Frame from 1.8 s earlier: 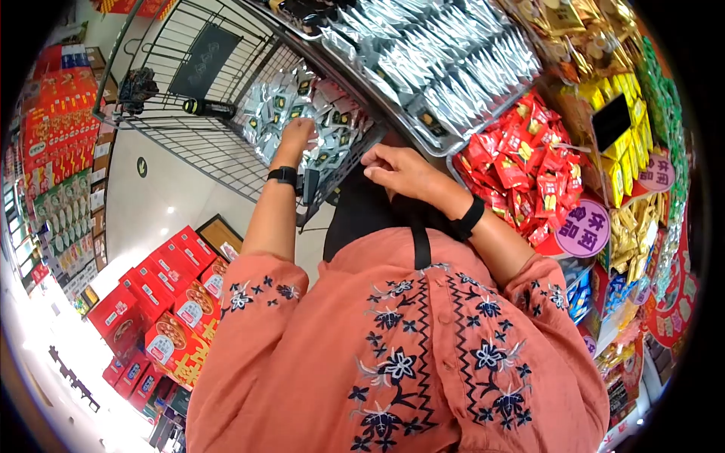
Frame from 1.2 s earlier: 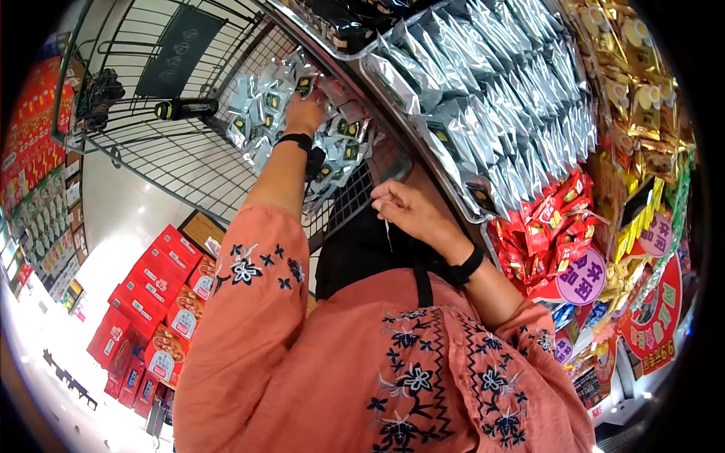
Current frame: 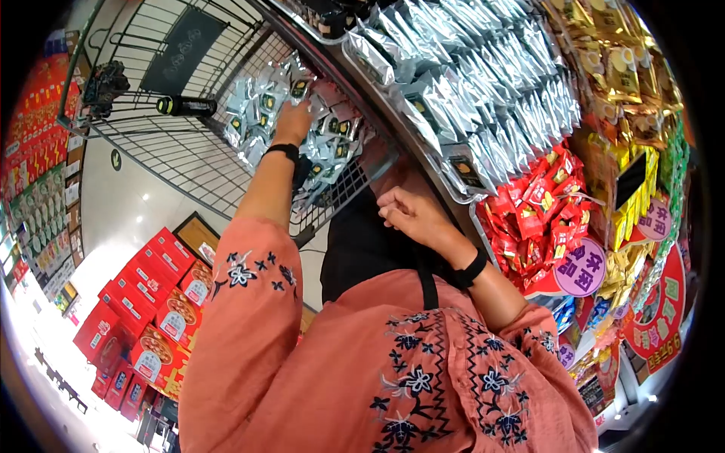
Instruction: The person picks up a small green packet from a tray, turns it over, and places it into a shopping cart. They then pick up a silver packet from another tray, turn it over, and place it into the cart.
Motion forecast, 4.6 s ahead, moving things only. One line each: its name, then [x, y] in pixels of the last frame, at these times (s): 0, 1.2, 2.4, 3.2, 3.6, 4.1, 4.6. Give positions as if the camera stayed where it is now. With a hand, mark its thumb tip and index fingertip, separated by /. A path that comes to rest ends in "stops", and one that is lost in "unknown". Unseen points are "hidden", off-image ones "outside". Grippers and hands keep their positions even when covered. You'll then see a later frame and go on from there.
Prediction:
silver snack packet with green label: [299, 87] [357, 155] [445, 211] [467, 210] [486, 192] [480, 190] [481, 196]
silver snack packet with green label: hidden [323, 190] [378, 136] [478, 69] stops
left hand: [309, 113]/[308, 103] [303, 231]/[319, 210] [364, 162]/[358, 136] [442, 209]/[439, 193] [452, 222]/[445, 196] [463, 221]/[450, 182] [466, 222]/[452, 184]
right hand: [383, 212]/[382, 206] [365, 181]/[356, 160] [464, 228]/[446, 208] [489, 236]/[477, 230] [485, 215]/[499, 210] [486, 207]/[499, 207] [488, 214]/[507, 210]

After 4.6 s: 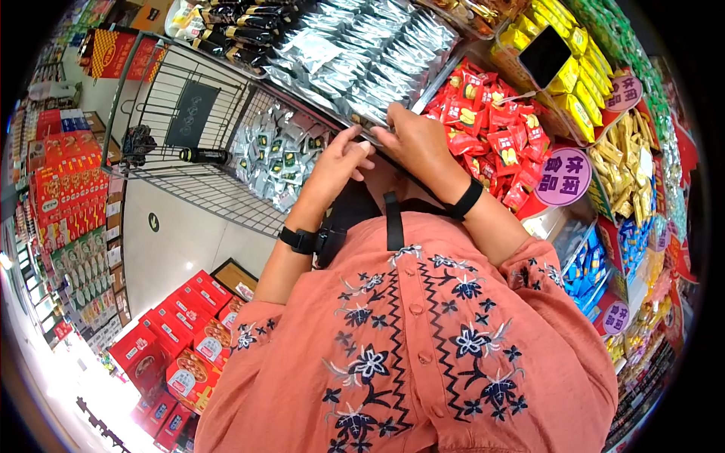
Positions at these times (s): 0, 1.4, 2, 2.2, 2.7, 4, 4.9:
silver snack packet with green label: [314, 49] [283, 65] [321, 125] [339, 158] [350, 157] [361, 125] [356, 122]
left hand: [365, 144]/[361, 130] [257, 69]/[272, 62] [290, 123]/[308, 116] [315, 159]/[324, 151] [338, 156]/[347, 150] [351, 141]/[350, 130] [350, 131]/[346, 119]
right hand: [378, 130]/[396, 123] [391, 114]/[394, 114] [358, 143]/[354, 138] [353, 167]/[349, 165] [366, 157]/[370, 159] [375, 134]/[384, 130] [373, 136]/[383, 130]

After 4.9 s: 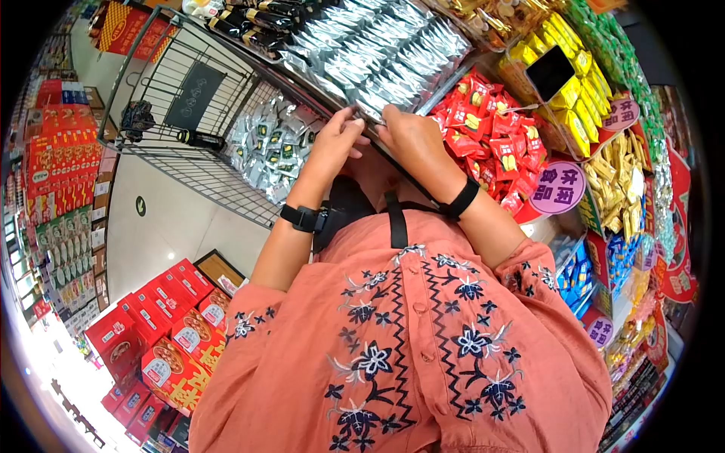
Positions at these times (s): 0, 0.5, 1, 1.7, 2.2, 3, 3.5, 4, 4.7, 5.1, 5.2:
left hand: [361, 121]/[356, 112] [348, 121]/[341, 107] [358, 117]/[368, 104] [359, 114]/[364, 105] [357, 110]/[367, 102] [355, 113]/[359, 110] [356, 120]/[363, 111] stops

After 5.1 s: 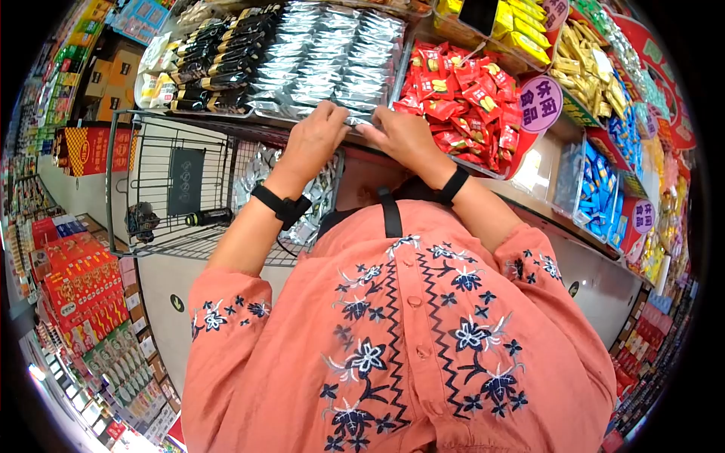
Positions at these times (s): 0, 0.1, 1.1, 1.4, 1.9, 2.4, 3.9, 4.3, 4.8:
left hand: [346, 129]/[344, 119] [346, 128]/[346, 119] [343, 120]/[346, 117] [348, 126]/[350, 122] [343, 126]/[348, 121] [341, 124]/[346, 118] [344, 143]/[346, 118] [351, 144]/[354, 123] [338, 151]/[340, 133]
right hand: [366, 128]/[380, 122] [367, 122]/[380, 117] [367, 111]/[373, 109] [371, 114]/[379, 113] [374, 127]/[381, 120] [370, 124]/[372, 122] [382, 116]/[371, 102] [376, 127]/[370, 113] [372, 129]/[376, 124]

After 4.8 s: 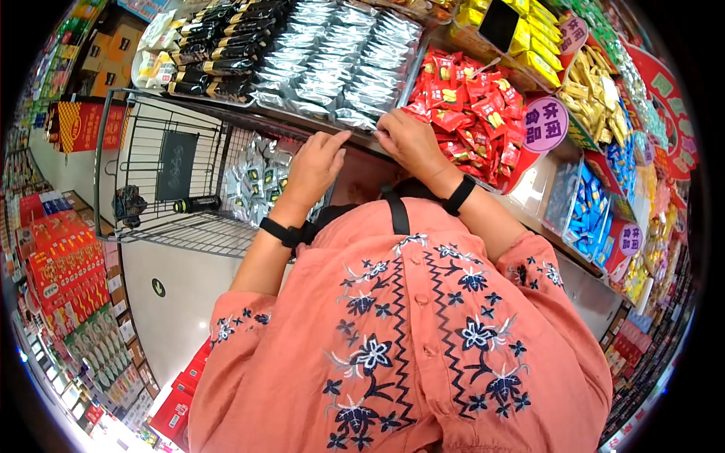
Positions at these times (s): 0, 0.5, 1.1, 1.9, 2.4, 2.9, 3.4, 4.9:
left hand: [342, 153]/[347, 135] [345, 154]/[350, 134] [337, 150]/[340, 129] [341, 142]/[336, 123] [346, 135]/[344, 118] [353, 135]/[354, 113] [364, 127]/[363, 100] [305, 164]/[293, 169]
right hand: [380, 134]/[384, 129] [380, 134]/[385, 130] [379, 134]/[385, 130] [377, 134]/[384, 130] [389, 139]/[396, 132] [381, 133]/[383, 123] [404, 113]/[402, 105] [360, 170]/[358, 163]

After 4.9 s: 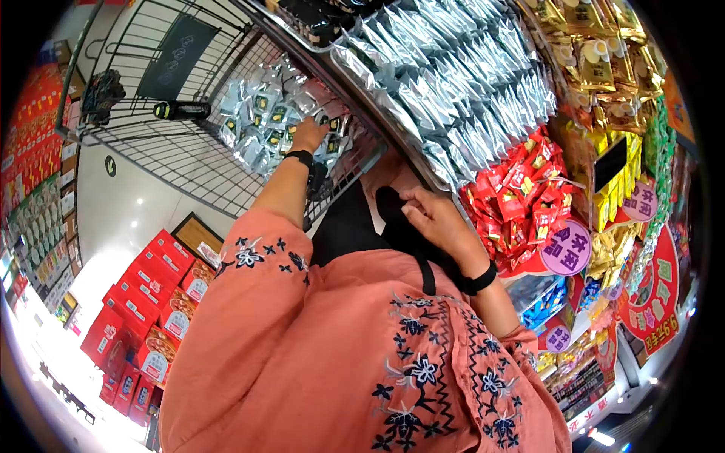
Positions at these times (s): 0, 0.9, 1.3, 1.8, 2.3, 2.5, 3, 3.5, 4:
silver snack packet with green label: hidden [289, 132] [280, 117] [435, 121] [450, 118] [459, 98] [507, 20] outside outside
left hand: [329, 125]/[311, 120] [297, 134]/[294, 136] [251, 105]/[258, 95] [413, 113]/[409, 92] [420, 106]/[415, 96] [444, 85]/[440, 70] outside outside outside
right hand: [406, 209]/[406, 195] [390, 199]/[389, 187] [385, 159]/[374, 143] [447, 136]/[437, 114] [473, 145]/[470, 135] [469, 127]/[472, 127] [533, 55]/[520, 52] [530, 17]/[517, 15] [528, 17]/[515, 16]

